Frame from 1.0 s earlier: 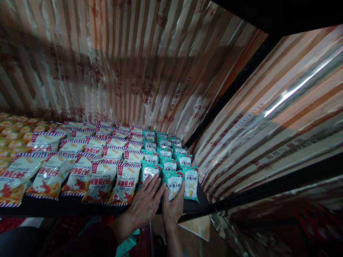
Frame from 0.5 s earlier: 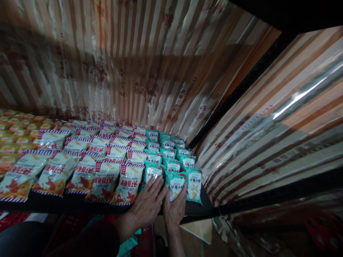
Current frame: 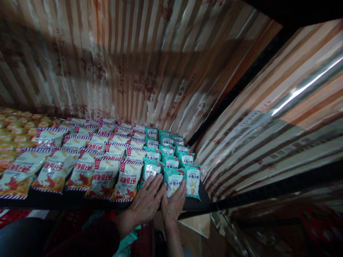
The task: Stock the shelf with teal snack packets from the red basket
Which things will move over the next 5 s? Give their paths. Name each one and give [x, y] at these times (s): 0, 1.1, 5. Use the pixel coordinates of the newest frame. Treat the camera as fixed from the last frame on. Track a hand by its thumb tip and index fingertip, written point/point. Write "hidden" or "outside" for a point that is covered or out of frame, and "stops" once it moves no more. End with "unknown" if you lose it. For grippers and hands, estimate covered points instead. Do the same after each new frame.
left hand: [161, 200]/[167, 184] [127, 256]/[143, 238] [95, 248]/[101, 248]
right hand: [166, 186]/[184, 180] [130, 237]/[126, 219] [126, 243]/[125, 237]

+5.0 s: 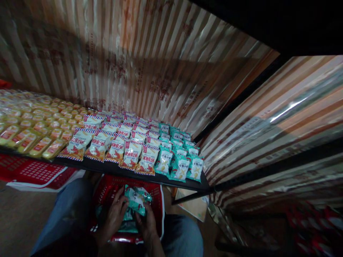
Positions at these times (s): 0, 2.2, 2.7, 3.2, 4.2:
teal snack packet: [135, 201] [130, 213] [133, 211] [134, 212] [151, 203]
left hand: [125, 201]/[128, 203] [130, 196]/[126, 197] [138, 199]/[133, 199] [139, 198]/[134, 201] [149, 186]/[149, 188]
right hand: [145, 203]/[143, 201] [138, 205]/[134, 203] [142, 204]/[137, 201] unknown

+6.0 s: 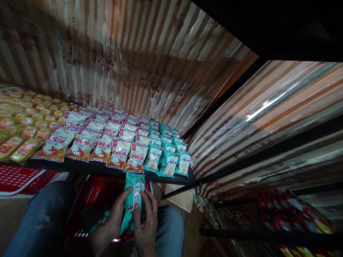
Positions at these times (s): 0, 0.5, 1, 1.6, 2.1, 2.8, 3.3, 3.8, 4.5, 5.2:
teal snack packet: [133, 201] [135, 199] [140, 200] [154, 189] [156, 179] [158, 172] [157, 169] [157, 168] stops
left hand: [132, 189]/[137, 187] [133, 187]/[141, 187] [138, 191]/[138, 182] [151, 196]/[149, 180] [152, 184]/[152, 173] [154, 177]/[154, 167] [152, 175]/[154, 165] [148, 176]/[155, 166] [150, 175]/[154, 163] [151, 177]/[158, 170]
right hand: [139, 206]/[141, 193] [143, 210]/[145, 196] [143, 214]/[149, 196] [156, 199]/[157, 187] [157, 185]/[159, 177] [159, 176]/[165, 168] [159, 171]/[160, 165] [159, 171]/[164, 165] stops

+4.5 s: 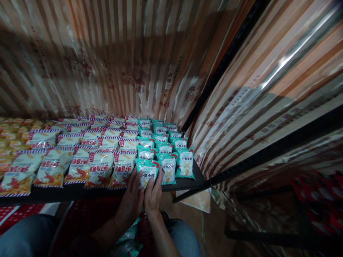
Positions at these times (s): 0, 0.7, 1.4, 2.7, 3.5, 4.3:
teal snack packet: [147, 176] [148, 174] [147, 171] [150, 173] [150, 171] [150, 169]
left hand: [140, 188]/[141, 173] [141, 191]/[149, 181] [144, 189]/[151, 179] [152, 187]/[157, 177] [152, 186]/[159, 175] [154, 184]/[160, 173]
right hand: [152, 179]/[160, 168] [152, 179]/[160, 169] [153, 181]/[158, 169] [166, 174]/[176, 166] [166, 172]/[177, 165] [166, 172]/[175, 162]

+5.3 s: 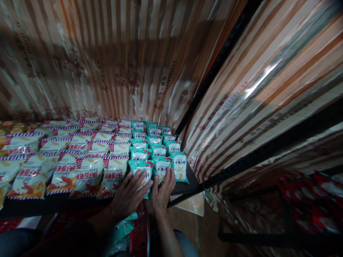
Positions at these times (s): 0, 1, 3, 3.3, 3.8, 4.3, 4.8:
teal snack packet: [141, 176] [140, 178] [140, 183] stops
teal snack packet: hidden hidden [120, 219] [119, 225] [120, 223] [121, 227] [126, 252]
left hand: [145, 194]/[152, 183] [145, 200]/[153, 188] outside/[99, 239] [106, 255]/[107, 234] unknown
right hand: [157, 177]/[168, 168] [158, 183]/[167, 173] [128, 230]/[123, 222] [128, 223]/[123, 220] [126, 219]/[122, 208] [122, 225]/[120, 206] [120, 256]/[119, 230]

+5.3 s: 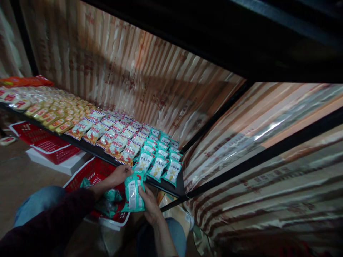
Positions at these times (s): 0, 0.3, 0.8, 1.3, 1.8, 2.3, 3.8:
teal snack packet: [135, 193] [154, 179] [173, 177] [177, 176] [182, 180] [181, 178] [192, 170]
left hand: [134, 171]/[130, 175] [151, 159]/[149, 162] [168, 173]/[168, 165] [183, 182]/[172, 170] [185, 177]/[180, 172] [182, 175]/[178, 174] [189, 170]/[185, 165]
right hand: [140, 186]/[135, 181] [161, 182]/[156, 173] [175, 181]/[177, 175] [171, 193]/[182, 180] [190, 189]/[189, 183] [190, 184]/[189, 180] [194, 175]/[199, 175]

